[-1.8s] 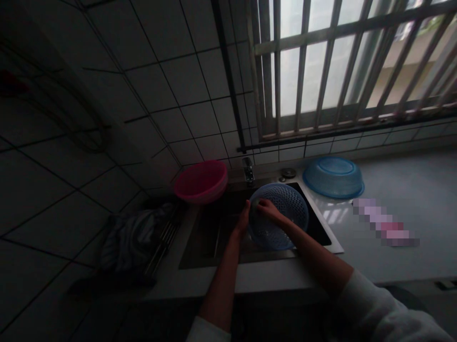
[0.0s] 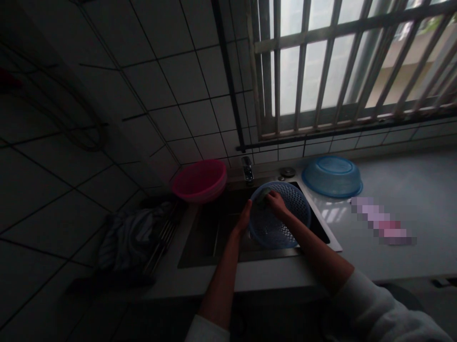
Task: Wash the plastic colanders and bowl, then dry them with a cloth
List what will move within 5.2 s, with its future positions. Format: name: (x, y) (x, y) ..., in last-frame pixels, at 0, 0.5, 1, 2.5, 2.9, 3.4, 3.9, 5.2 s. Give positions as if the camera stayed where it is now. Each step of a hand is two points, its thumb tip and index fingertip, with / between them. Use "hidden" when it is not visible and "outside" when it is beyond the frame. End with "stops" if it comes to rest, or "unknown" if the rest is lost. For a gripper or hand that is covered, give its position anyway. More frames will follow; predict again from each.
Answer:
green scrubbing sponge: (265, 197) (268, 194) (264, 196) (259, 201) (251, 214) (248, 216) (249, 213) (262, 199)
right hand: (263, 195)/(260, 195) (266, 193)/(264, 194) (261, 196)/(260, 198) (257, 201)/(254, 201) (250, 213)/(251, 217) (248, 217)/(247, 218) (249, 217)/(247, 215) (260, 197)/(258, 198)

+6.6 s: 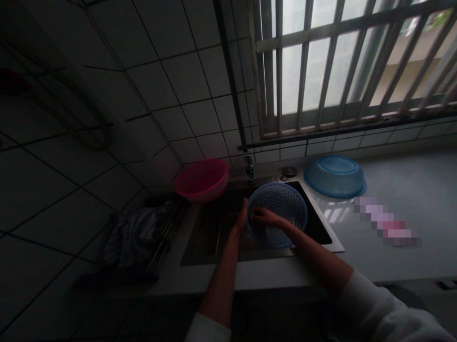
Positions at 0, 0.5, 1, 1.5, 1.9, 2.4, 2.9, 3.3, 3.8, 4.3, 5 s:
green scrubbing sponge: (251, 216) (251, 217) (251, 211) (251, 211) (258, 202) (267, 192) (262, 198) (253, 218) (251, 214) (250, 213) (263, 198)
right hand: (253, 219)/(250, 218) (252, 221)/(250, 220) (251, 217)/(249, 216) (251, 216)/(250, 215) (257, 202)/(254, 202) (263, 192)/(262, 192) (261, 199)/(259, 198) (253, 223)/(253, 223) (251, 219)/(250, 220) (250, 217)/(248, 217) (262, 197)/(260, 197)

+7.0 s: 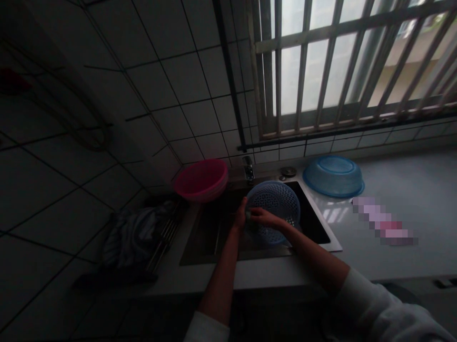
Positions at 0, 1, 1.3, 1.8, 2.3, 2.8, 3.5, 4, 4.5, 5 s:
green scrubbing sponge: (248, 215) (248, 220) (259, 197) (259, 202) (253, 208) (250, 217) (255, 208) (259, 201) (251, 213) (250, 218)
right hand: (248, 220)/(245, 220) (249, 225)/(250, 225) (258, 196)/(257, 198) (257, 200)/(255, 202) (253, 206)/(251, 208) (249, 217)/(250, 220) unknown

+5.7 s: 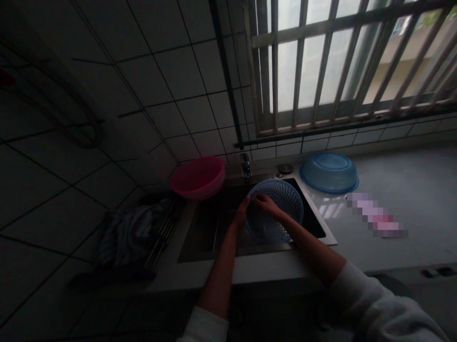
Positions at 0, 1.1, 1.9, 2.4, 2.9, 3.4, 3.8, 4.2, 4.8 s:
green scrubbing sponge: (254, 200) hidden (258, 197) (251, 203) (250, 206) (249, 211) (247, 210) (252, 203) (261, 196)

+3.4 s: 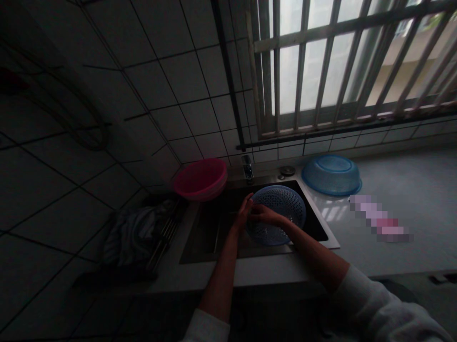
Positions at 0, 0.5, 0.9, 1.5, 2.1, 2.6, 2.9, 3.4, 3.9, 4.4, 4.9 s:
green scrubbing sponge: (251, 213) (248, 212) (253, 205) (263, 198) (264, 195) (257, 200) (251, 210) (258, 200) (261, 198) (260, 197) (258, 203)
right hand: (248, 219)/(247, 217) (248, 218)/(250, 218) (255, 210)/(253, 207) (260, 198)/(260, 197) (263, 193)/(263, 193) (257, 200)/(257, 197) (250, 210)/(251, 211) (258, 196)/(257, 199) (257, 197)/(256, 198) (256, 199)/(255, 197) (257, 205)/(255, 202)

